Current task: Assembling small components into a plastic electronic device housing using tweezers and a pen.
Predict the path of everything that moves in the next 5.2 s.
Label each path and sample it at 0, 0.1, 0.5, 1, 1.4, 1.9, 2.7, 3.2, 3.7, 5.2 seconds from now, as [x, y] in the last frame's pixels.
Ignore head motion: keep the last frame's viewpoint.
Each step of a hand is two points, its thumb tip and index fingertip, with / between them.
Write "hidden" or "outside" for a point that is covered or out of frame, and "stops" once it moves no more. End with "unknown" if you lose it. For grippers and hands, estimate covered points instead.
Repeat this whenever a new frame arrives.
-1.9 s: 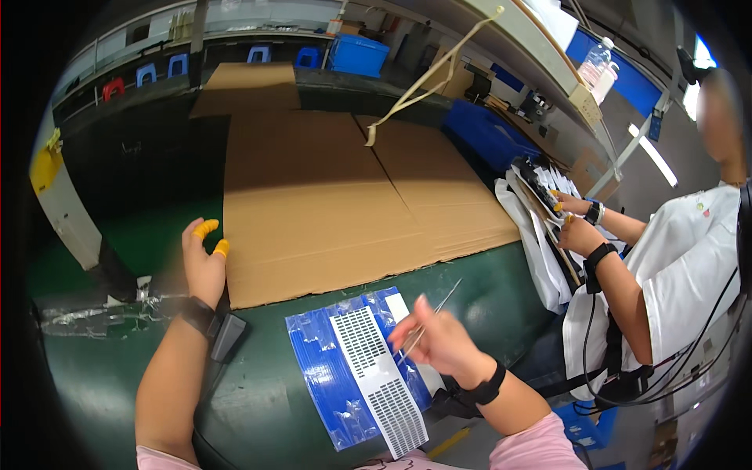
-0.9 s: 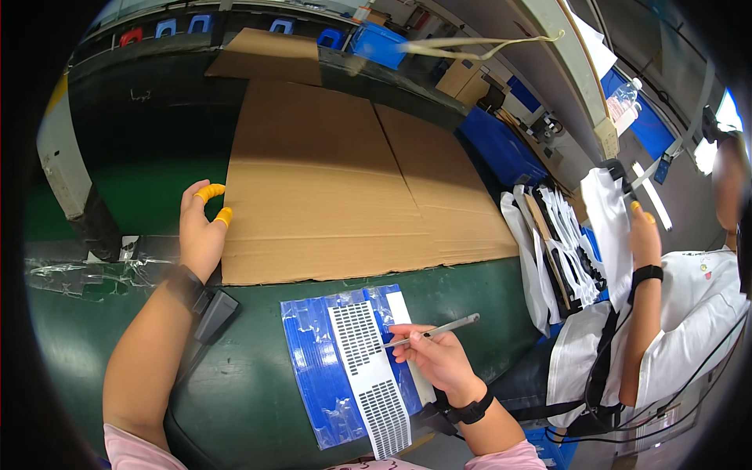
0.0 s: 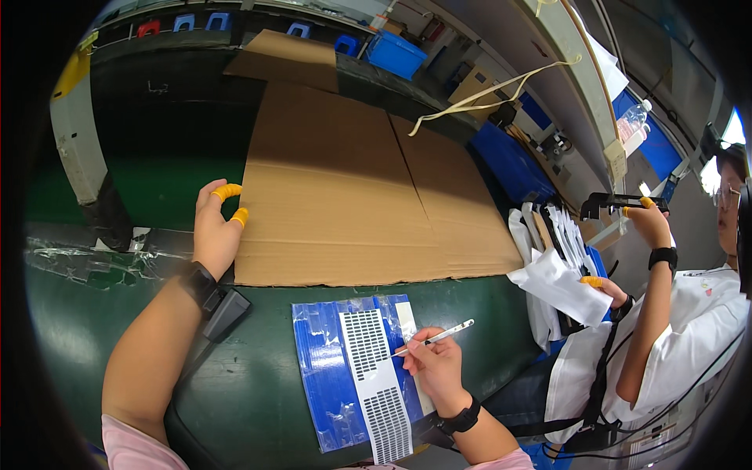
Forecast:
metal tweezers: [434, 338] [432, 338] [433, 297] [411, 277] [410, 271] [511, 289] [462, 312] [418, 323] [413, 327] [409, 359]
black plastic device housing: [623, 204] [623, 204] [623, 204] [623, 204] [623, 204] [623, 204] [513, 321] [349, 271] [348, 277] [351, 244]
left hand: [233, 214]/[234, 192] [232, 214]/[231, 192] [233, 204]/[229, 187] [221, 204]/[222, 190] [223, 200]/[229, 192] [436, 215]/[420, 216] [353, 299]/[361, 278] [341, 305]/[345, 275] [340, 310]/[341, 284] [275, 243]/[308, 232]
right hand: [414, 344]/[416, 338] [413, 343]/[415, 337] [431, 304]/[421, 291] [401, 278]/[393, 276] [393, 273]/[389, 272] [512, 294]/[509, 283] [456, 313]/[447, 312] [395, 335]/[400, 316] [389, 339]/[393, 321] [383, 367]/[384, 358]

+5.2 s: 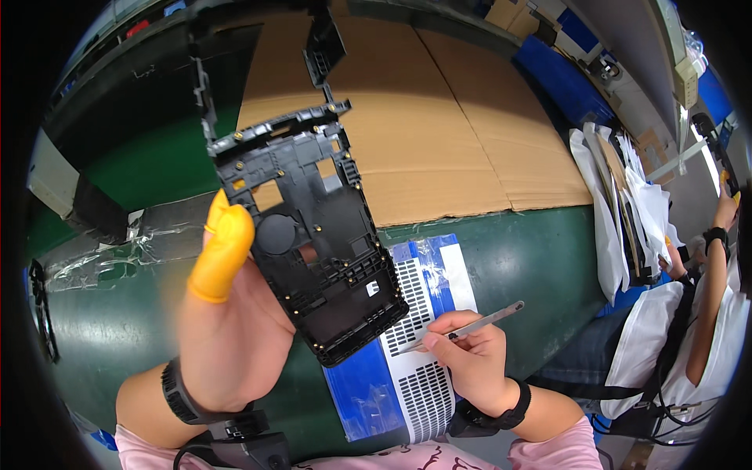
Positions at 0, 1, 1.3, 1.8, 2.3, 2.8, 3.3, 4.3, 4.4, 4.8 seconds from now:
metal tweezers: [463, 330] [471, 295] [468, 296] [464, 298] [510, 254] [524, 258] [545, 241] [579, 240] [581, 248] [482, 310]
black plastic device housing: [294, 188] [382, 235] [380, 240] [379, 247] [220, 115] [220, 115] [220, 115] hidden hidden hidden
black plastic device housing: [712, 147] [712, 147] [712, 147] [712, 147] [712, 147] [555, 147] [552, 147] [704, 328] [707, 333] [635, 308]
left hand: [221, 204]/[291, 172] [338, 276]/[356, 238] [338, 279]/[356, 243] [372, 334]/[349, 251] [177, 138]/[162, 119] [465, 133]/[454, 145] [452, 119]/[427, 113] [345, 200]/[374, 170] [338, 204]/[371, 171] [360, 200]/[375, 172]
right hand: [429, 341]/[431, 328] [436, 309]/[438, 283] [431, 313]/[432, 287] [425, 307]/[429, 284] [484, 253]/[485, 240] [489, 259]/[500, 242] [526, 234]/[533, 221] [558, 242]/[559, 230] [556, 252]/[556, 238] [453, 322]/[456, 309]

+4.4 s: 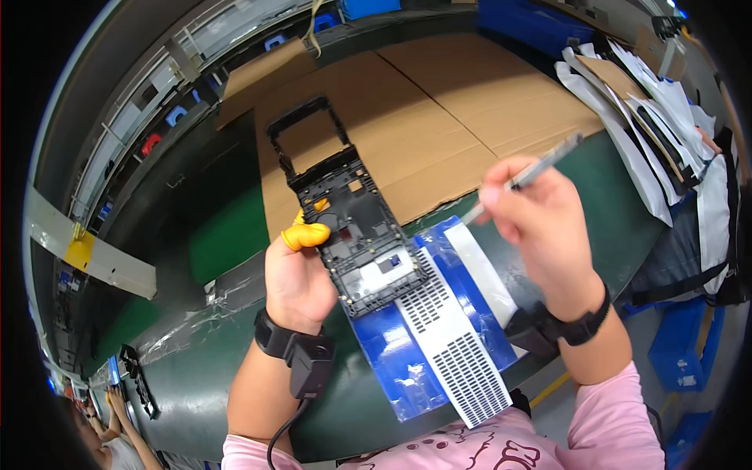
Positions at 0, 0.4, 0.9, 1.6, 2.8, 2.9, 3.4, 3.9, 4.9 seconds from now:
metal tweezers: [521, 179] [483, 274] [482, 276] [443, 263] [438, 266] [439, 266] [479, 233] [467, 283] [430, 258]
black plastic device housing: [347, 209] [345, 214] [354, 208] [353, 236] [344, 237] [345, 237] [311, 220] [302, 226] [352, 241]
left hand: [315, 231]/[334, 200] [324, 223]/[333, 199] [347, 226]/[347, 198] [345, 265]/[353, 236] [345, 272]/[349, 237] [356, 280]/[348, 237] [337, 276]/[304, 216] [279, 242]/[286, 217] [321, 263]/[363, 249]
right hand: [489, 195]/[490, 182] [457, 293]/[458, 281] [457, 294]/[456, 285] [410, 288]/[410, 267] [408, 287]/[407, 269] [408, 287]/[407, 269] [458, 245]/[458, 226] [444, 296]/[442, 295] [404, 279]/[401, 259]

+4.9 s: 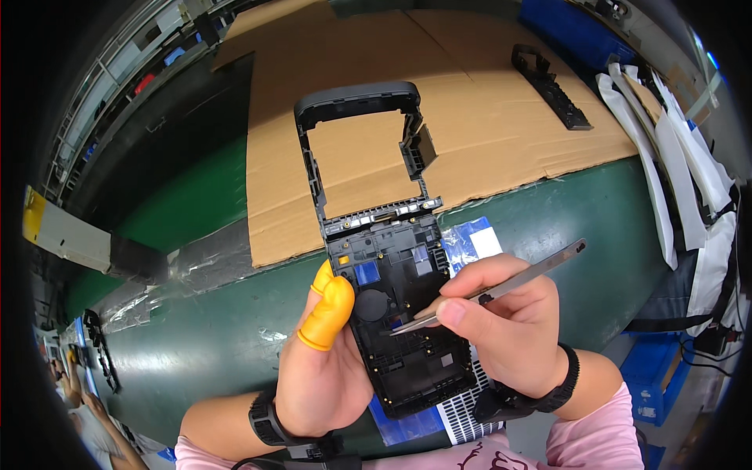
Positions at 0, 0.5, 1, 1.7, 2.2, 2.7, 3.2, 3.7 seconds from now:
metal tweezers: [490, 293] [487, 289] [488, 286] [503, 271] [493, 278] stops
black plastic device housing: [387, 253] [391, 250] [393, 250] [398, 261] stops
left hand: [329, 273]/[386, 253] [344, 282]/[373, 250] [344, 280]/[376, 246] [386, 308]/[385, 242] stops
right hand: [449, 315]/[447, 285] [447, 311]/[443, 285] [448, 307]/[444, 281] [469, 284]/[468, 263] [450, 299]/[449, 278] [450, 299]/[447, 281] stops

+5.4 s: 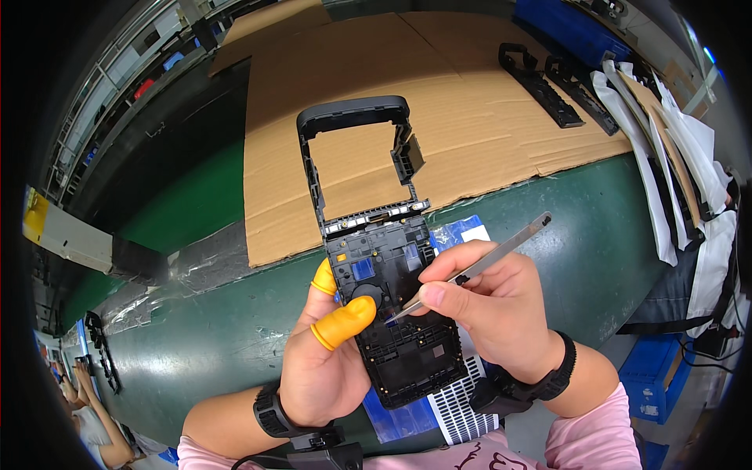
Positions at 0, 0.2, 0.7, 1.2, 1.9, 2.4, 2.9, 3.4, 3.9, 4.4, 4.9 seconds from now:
metal tweezers: [470, 270] [470, 270] [473, 262] [555, 235] hidden hidden [708, 201] [505, 284] [501, 300] [502, 296] [459, 296]
black plastic device housing: [380, 254] [380, 253] [382, 251] [358, 229] [235, 106] [235, 106] [235, 106] hidden hidden hidden hidden
black plastic device housing: hidden hidden hidden [504, 81] [504, 81] [504, 81] [494, 70] [283, 171] [268, 213] [289, 196] [351, 236]
left hand: [365, 300]/[369, 246] [366, 300]/[370, 247] [389, 325]/[369, 244] [336, 263]/[334, 218] [314, 126]/[312, 91] [514, 109]/[499, 101] [484, 63]/[483, 65] [258, 282]/[262, 177] [202, 234]/[236, 209] [244, 242]/[274, 200] [322, 281]/[336, 241]
right hand: [432, 293]/[427, 277] [431, 294]/[426, 278] [443, 278]/[439, 265] [543, 233]/[513, 239] [577, 198]/[555, 193] [646, 220]/[652, 195] [688, 197]/[702, 218] [467, 302]/[449, 312] [470, 309]/[476, 303] [474, 307]/[477, 290] [415, 321]/[417, 287]

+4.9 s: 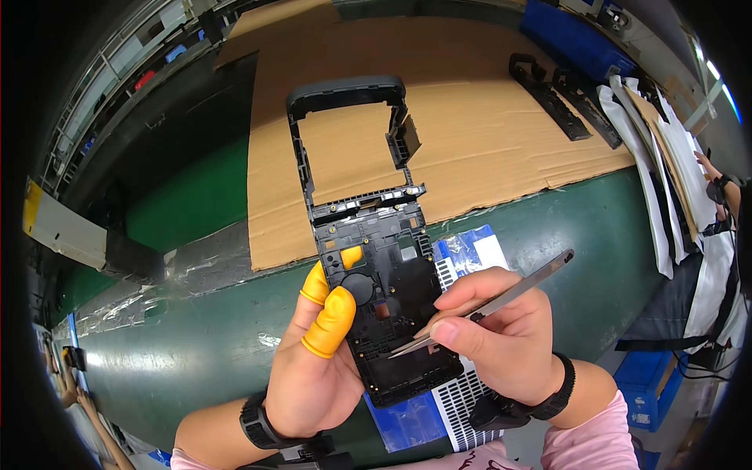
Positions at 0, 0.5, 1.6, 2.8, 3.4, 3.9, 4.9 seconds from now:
metal tweezers: [484, 309] [482, 312] [498, 325] [479, 303] [479, 304] [484, 300] [590, 236]
black plastic device housing: [374, 244] [373, 248] [303, 234] [379, 265] [378, 265] [383, 268] hidden
left hand: [343, 291]/[354, 248] [341, 296]/[354, 252] [242, 249]/[300, 228] [354, 313]/[361, 262] [357, 318]/[360, 264] [387, 342]/[367, 268] [486, 114]/[481, 123]
right hand: [440, 334]/[441, 299] [436, 336]/[437, 305] [464, 336]/[464, 329] [437, 322]/[438, 296] [437, 320]/[436, 295] [435, 316]/[434, 298] [569, 234]/[565, 211]

